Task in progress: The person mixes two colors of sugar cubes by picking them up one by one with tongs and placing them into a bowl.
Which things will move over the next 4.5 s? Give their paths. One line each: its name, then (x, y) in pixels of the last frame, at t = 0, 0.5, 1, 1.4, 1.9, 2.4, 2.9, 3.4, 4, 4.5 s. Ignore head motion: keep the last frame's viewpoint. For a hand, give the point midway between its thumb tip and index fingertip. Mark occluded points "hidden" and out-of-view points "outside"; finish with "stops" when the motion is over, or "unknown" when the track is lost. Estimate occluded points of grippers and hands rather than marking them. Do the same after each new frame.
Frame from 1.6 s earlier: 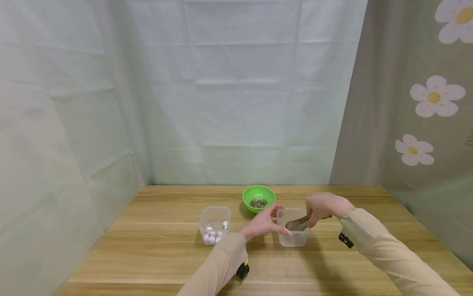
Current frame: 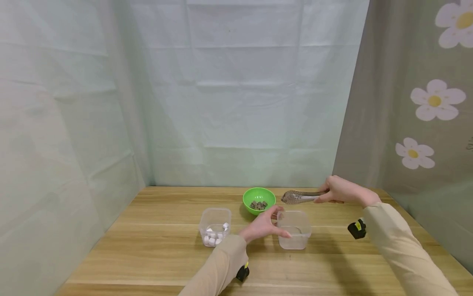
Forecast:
metal tongs: (307, 197) (292, 190) (287, 191) (289, 188) (294, 194) (297, 197) (297, 193) (287, 189) (269, 195) (258, 201)
brown sugar cube: (282, 200) (270, 193) hidden hidden hidden hidden hidden hidden hidden hidden
left hand: (279, 222) (280, 222) (280, 222) (280, 222) (280, 222) (280, 221) (276, 217) (249, 204) (212, 201) (200, 213)
right hand: (314, 202) (298, 193) (288, 196) (285, 196) (290, 204) (291, 207) (292, 205) (280, 199) (263, 203) (254, 210)

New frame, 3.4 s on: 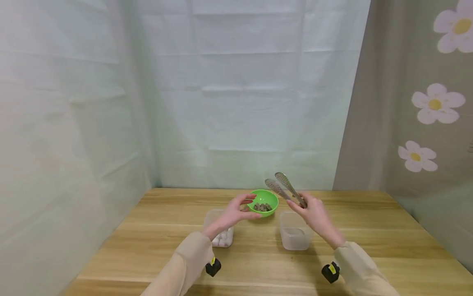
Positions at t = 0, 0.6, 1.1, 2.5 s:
metal tongs: (288, 191) (271, 197) (260, 203) (238, 217)
left hand: (251, 205) (215, 202) (204, 214) (206, 221)
right hand: (282, 200) (265, 205) (256, 211) (234, 225)

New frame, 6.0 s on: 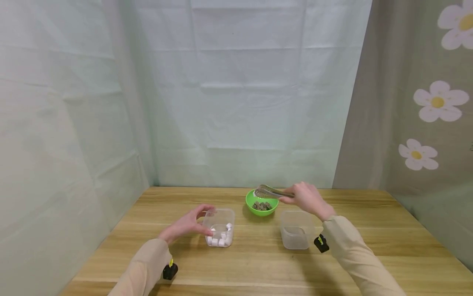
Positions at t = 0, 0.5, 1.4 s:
metal tongs: (276, 193) (279, 194) (243, 209)
white sugar cube: (256, 193) (265, 205) hidden
right hand: (274, 202) (278, 204) (247, 217)

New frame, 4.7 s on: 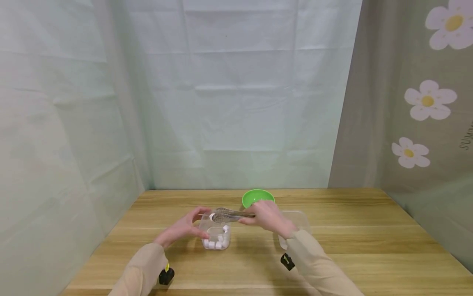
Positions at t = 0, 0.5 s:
metal tongs: (235, 215) (255, 202)
white sugar cube: (212, 216) (233, 201)
right hand: (237, 224) (256, 211)

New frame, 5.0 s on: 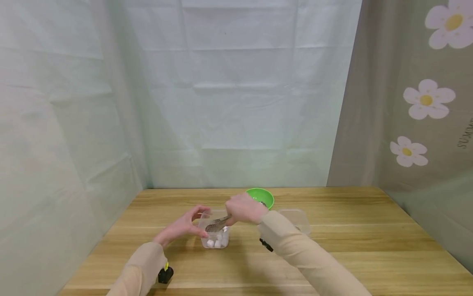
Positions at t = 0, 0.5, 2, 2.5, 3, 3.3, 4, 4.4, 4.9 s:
metal tongs: (223, 222) (230, 214) (270, 192) (277, 193) (277, 193) (272, 194) (240, 204) (226, 219) (224, 222)
white sugar cube: hidden (209, 220) (248, 192) (256, 194) (266, 208) stops
right hand: (223, 225) (229, 220) (266, 197) (273, 198) (273, 201) (267, 201) (244, 211) (228, 224) (225, 227)

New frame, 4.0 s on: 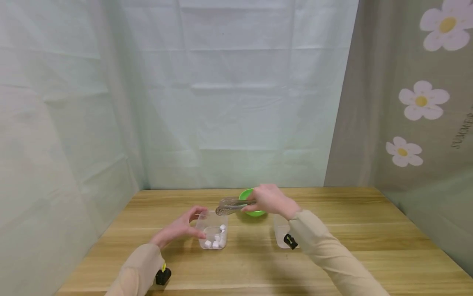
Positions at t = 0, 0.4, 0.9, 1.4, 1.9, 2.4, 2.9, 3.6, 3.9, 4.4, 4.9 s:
metal tongs: (238, 205) (224, 220) (222, 223) (220, 225) (220, 225) (222, 221) (229, 217) (246, 202) (259, 193) (273, 191) (274, 194)
white sugar cube: hidden hidden hidden hidden hidden hidden (208, 226) (223, 205) (236, 195) (251, 193) (254, 197)
right hand: (241, 212) (226, 225) (222, 228) (220, 228) (219, 229) (223, 227) (230, 223) (245, 210) (256, 200) (270, 199) (271, 201)

